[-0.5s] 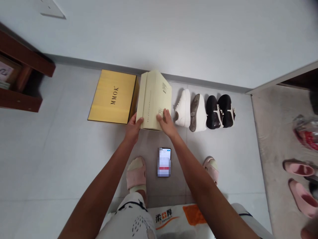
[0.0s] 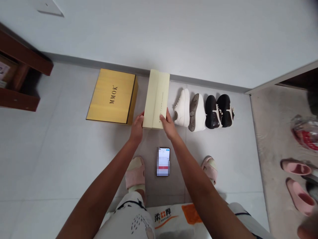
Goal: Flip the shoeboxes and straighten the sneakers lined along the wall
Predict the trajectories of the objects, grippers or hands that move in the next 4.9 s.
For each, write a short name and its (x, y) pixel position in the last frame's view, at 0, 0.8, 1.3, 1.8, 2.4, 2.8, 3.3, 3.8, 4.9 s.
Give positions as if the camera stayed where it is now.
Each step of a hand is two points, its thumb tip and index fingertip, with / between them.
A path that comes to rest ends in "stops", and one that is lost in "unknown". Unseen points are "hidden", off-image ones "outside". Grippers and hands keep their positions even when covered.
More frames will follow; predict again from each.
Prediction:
right hand: (160, 113)/(165, 105) (173, 114)/(172, 108) (164, 115)/(163, 113) (169, 117)/(169, 113) (196, 127)/(199, 123) (196, 129)/(199, 127) (198, 124)/(199, 122) (192, 123)/(192, 120) (229, 122)/(231, 118)

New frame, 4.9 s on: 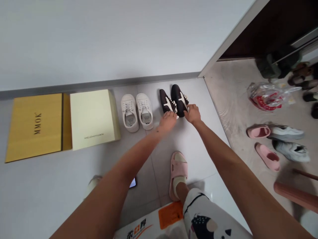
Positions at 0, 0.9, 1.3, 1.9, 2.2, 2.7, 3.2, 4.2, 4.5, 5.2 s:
yellow MMOK shoebox: (39, 126) (39, 126) (39, 126) (39, 126) (39, 126) (39, 126) (39, 126) (22, 130) (13, 124) (42, 123)
dark sneaker with white laces: (167, 104) (162, 104) (161, 105) (159, 106) (159, 107) (160, 107) stops
dark sneaker with white laces: (180, 100) (176, 100) (175, 101) (172, 105) stops
left hand: (174, 121)/(176, 117) (168, 120)/(170, 119) (167, 119)/(168, 118) (165, 120)/(167, 120) (165, 121)/(166, 121) (166, 122)/(167, 120) (119, 178)/(121, 180) outside (38, 155)/(13, 154) (75, 150)/(75, 143)
right hand: (185, 112)/(186, 107) (181, 118)/(180, 113) (179, 118)/(178, 115) (175, 120)/(173, 117) (175, 120)/(173, 118) (175, 121)/(174, 117) (153, 168)/(152, 165) unknown

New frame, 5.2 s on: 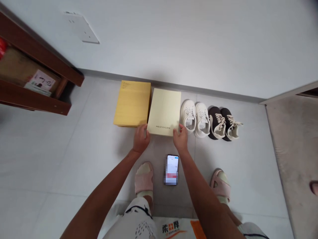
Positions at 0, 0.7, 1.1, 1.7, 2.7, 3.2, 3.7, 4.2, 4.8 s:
pale cream shoebox: (164, 112) (169, 109) (170, 108) (166, 111) stops
dark sneaker with white laces: (216, 123) (216, 123) (216, 123) (216, 123) (216, 123) (218, 121) (221, 125) (219, 124) (223, 122)
dark sneaker with white laces: (230, 124) (230, 124) (230, 124) (230, 124) (230, 124) (234, 122) (236, 124) stops
left hand: (148, 132)/(147, 126) (156, 129)/(152, 127) (175, 142)/(172, 128) (146, 125)/(142, 116) (190, 132)/(187, 122) (224, 137)/(223, 135) (217, 143)/(214, 135) (169, 159)/(166, 154) (128, 143)/(124, 140)
right hand: (175, 130)/(177, 127) (177, 126)/(179, 122) (178, 119)/(184, 116) (175, 122)/(176, 117) (212, 133)/(210, 129) (232, 132)/(228, 134) (241, 135)/(240, 135) (217, 136)/(223, 136) (216, 132)/(227, 130)

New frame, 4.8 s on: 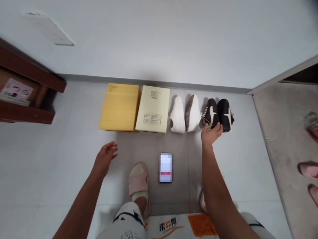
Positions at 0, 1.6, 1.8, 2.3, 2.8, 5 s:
yellow MMOK shoebox: (120, 107) (123, 112) (123, 111) (121, 112) (116, 110) (109, 110)
left hand: (115, 146)/(113, 144) (100, 124)/(106, 124) (105, 124)/(109, 124) (100, 123)/(108, 124) (95, 124)/(103, 124) (91, 125)/(92, 124)

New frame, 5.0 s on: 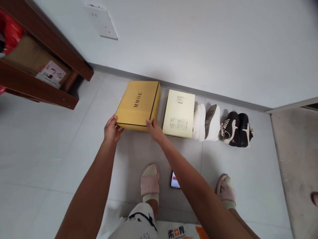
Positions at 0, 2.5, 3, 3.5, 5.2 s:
pale cream shoebox: (179, 114) (176, 108) (180, 109) (177, 111) (175, 113)
left hand: (117, 117)/(116, 115) (171, 123)/(165, 116) (164, 122)/(167, 122) unknown

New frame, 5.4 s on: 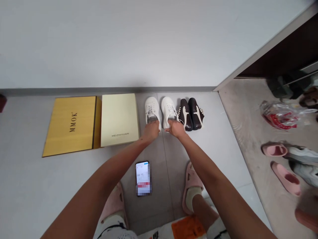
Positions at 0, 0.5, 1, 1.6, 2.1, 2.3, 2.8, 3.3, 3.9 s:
yellow MMOK shoebox: (73, 124) (73, 124) (73, 124) (73, 124) (73, 124) (73, 124) (73, 124) (71, 125) (28, 121)
left hand: (159, 131)/(159, 127) (158, 130)/(158, 129) (187, 134)/(183, 129) (189, 127)/(189, 124) (193, 129)/(192, 127) (190, 139)/(190, 137) (100, 178)/(102, 173) (50, 148)/(57, 147) (62, 152)/(18, 147)
right hand: (165, 131)/(168, 127) (162, 130)/(162, 126) (195, 125)/(199, 126) (197, 125)/(198, 122) (197, 124)/(197, 121) (198, 123)/(197, 120) (152, 134)/(150, 132) (85, 147)/(96, 138) (122, 133)/(123, 132)

